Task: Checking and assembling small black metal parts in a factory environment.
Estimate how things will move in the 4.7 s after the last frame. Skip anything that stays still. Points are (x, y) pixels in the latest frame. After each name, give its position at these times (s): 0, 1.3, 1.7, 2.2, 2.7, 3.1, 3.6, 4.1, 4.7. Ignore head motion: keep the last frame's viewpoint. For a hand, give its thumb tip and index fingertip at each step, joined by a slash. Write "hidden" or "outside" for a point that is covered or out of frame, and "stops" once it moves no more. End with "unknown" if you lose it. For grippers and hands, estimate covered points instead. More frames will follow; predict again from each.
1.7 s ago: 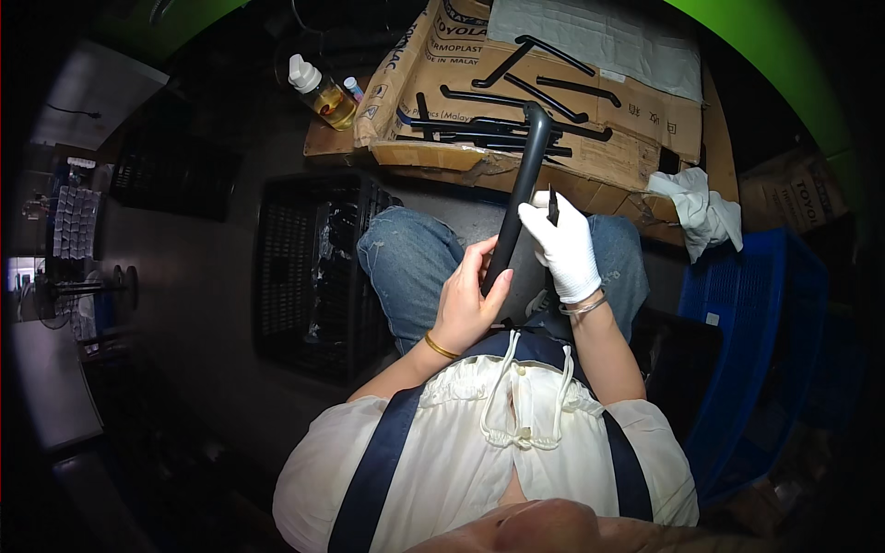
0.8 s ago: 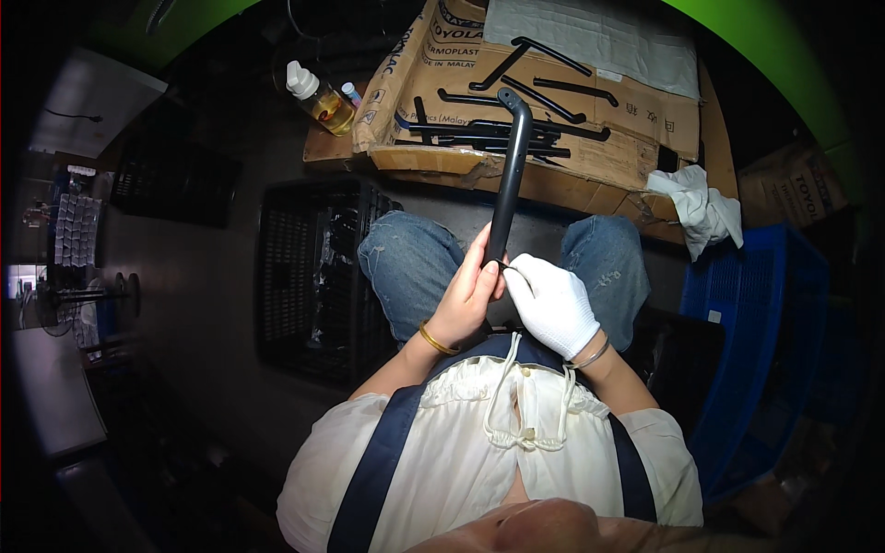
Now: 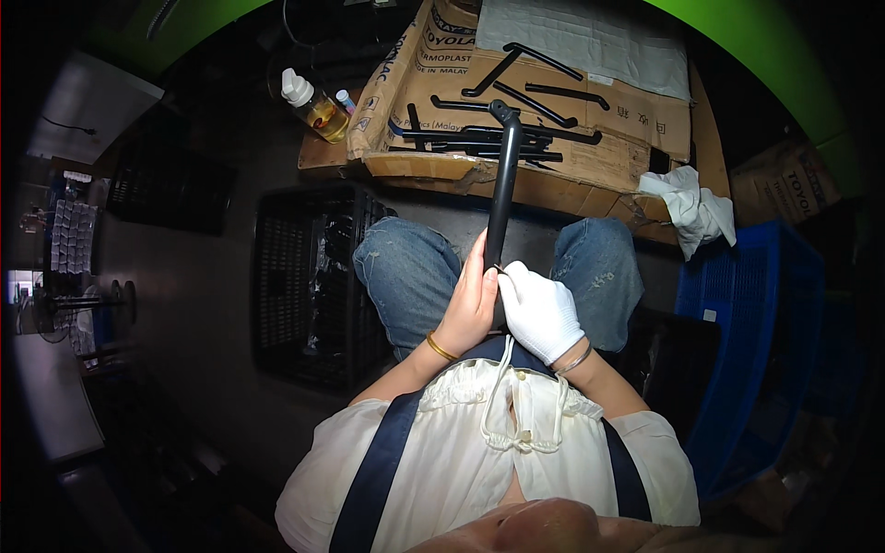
black bent handle bar: (501, 207) (492, 250) (495, 254) (495, 257) (480, 246) (461, 266) (456, 259) (452, 260) (451, 268)
small black trimming knife: (502, 272) (528, 248) (511, 261) (510, 267) (510, 250) (491, 262) (465, 279) (504, 254) (514, 255)
left hand: (492, 271)/(483, 231) (491, 251)/(501, 248) (494, 256)/(501, 256) (495, 258)/(502, 265) (475, 247)/(477, 238) (455, 274)/(465, 275) (458, 283)/(456, 278) (443, 288)/(450, 281) (436, 274)/(450, 262)
right hand: (502, 281)/(510, 284) (535, 264)/(524, 255) (519, 272)/(519, 258) (521, 276)/(522, 270) (494, 250)/(500, 228) (489, 280)/(484, 272) (475, 291)/(476, 284) (503, 262)/(499, 260) (491, 259)/(480, 263)

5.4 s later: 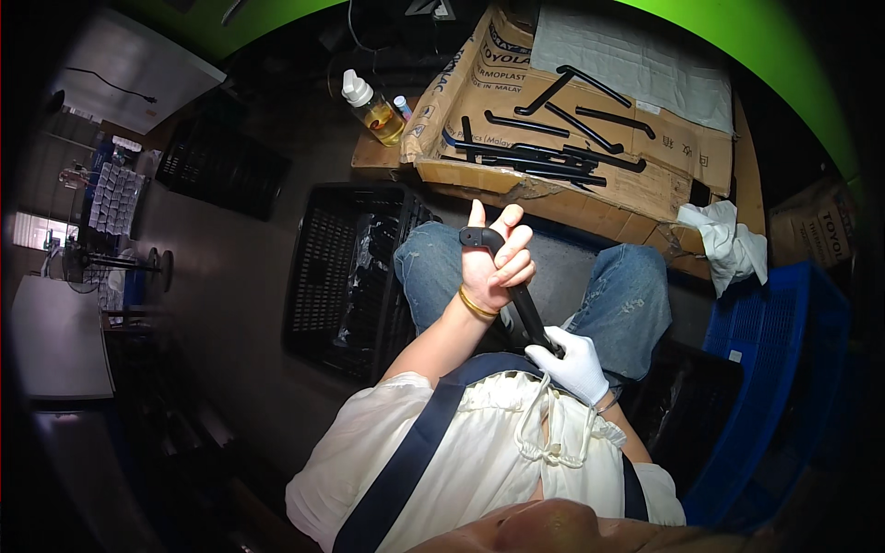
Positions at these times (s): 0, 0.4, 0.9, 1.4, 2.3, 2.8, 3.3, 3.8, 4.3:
black bent handle bar with holes: hidden hidden (538, 154) (520, 128) (542, 208) (548, 225) (559, 241) stops
small black trimming knife: hidden hidden hidden hidden (543, 278) (526, 286) (525, 291) stops
left hand: (472, 200)/(505, 221) (621, 273)/(624, 267) (521, 170)/(523, 159) (525, 146)/(525, 148) (512, 255)/(532, 227) (504, 249)/(536, 245) (515, 258)/(543, 259) (516, 263)/(545, 266) (516, 263)/(545, 266)
right hand: (529, 350)/(534, 336) (692, 360)/(685, 365) (643, 419)/(641, 416) (709, 402)/(708, 399) (552, 289)/(547, 288) (528, 291)/(538, 292) (531, 298)/(539, 297) stops

